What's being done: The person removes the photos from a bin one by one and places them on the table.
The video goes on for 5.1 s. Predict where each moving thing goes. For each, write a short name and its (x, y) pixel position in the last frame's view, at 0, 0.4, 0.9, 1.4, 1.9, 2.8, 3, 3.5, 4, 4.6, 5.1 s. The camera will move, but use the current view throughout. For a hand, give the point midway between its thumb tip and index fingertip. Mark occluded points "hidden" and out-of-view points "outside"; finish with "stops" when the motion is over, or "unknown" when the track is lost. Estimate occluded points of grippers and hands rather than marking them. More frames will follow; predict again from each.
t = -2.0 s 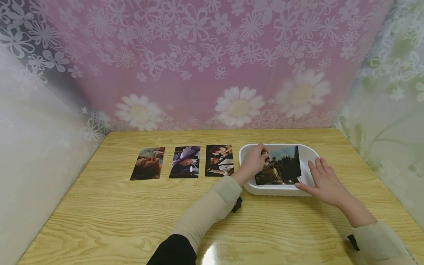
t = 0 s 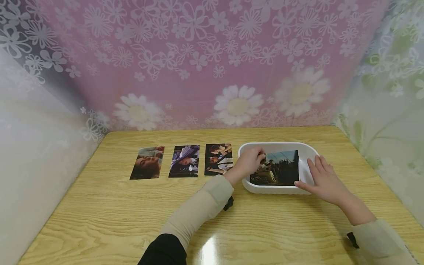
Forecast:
photo of an outdoor scene with blue sky and trees: (275, 168) (278, 166) (272, 142) (230, 154) (220, 190) (219, 207) (220, 207) (220, 207) (222, 211) stops
left hand: (270, 157) (271, 152) (253, 139) (219, 161) (209, 193) (208, 215) (209, 215) (210, 211) (239, 174) (276, 162) (282, 169)

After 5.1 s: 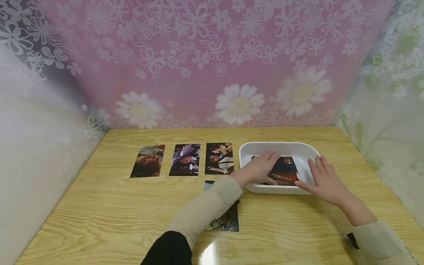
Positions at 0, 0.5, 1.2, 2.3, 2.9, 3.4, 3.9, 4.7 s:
dark blue and red photo: (279, 172) (277, 170) (276, 171) (278, 172) (279, 163) (266, 142) (227, 154) (184, 186)
left hand: (283, 169) (282, 172) (278, 173) (278, 164) (276, 151) (249, 138) (213, 156) (174, 190)

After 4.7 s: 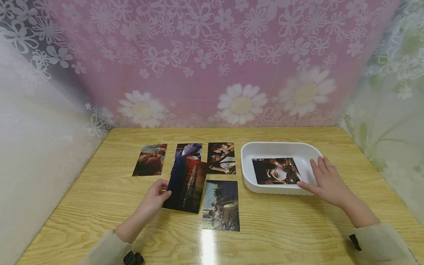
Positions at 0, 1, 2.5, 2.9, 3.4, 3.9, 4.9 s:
dark blue and red photo: (185, 185) (180, 203) stops
left hand: (176, 189) (171, 209) (247, 159) (269, 154) (283, 163) (278, 171) (275, 173)

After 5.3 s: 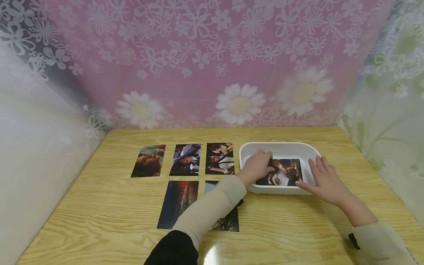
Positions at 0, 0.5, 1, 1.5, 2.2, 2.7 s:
photo of a dancing couple: (279, 172) (280, 162) (257, 140) (187, 153) (141, 191) (139, 202)
left hand: (277, 166) (275, 152) (241, 138) (176, 159) (132, 198) (129, 209)

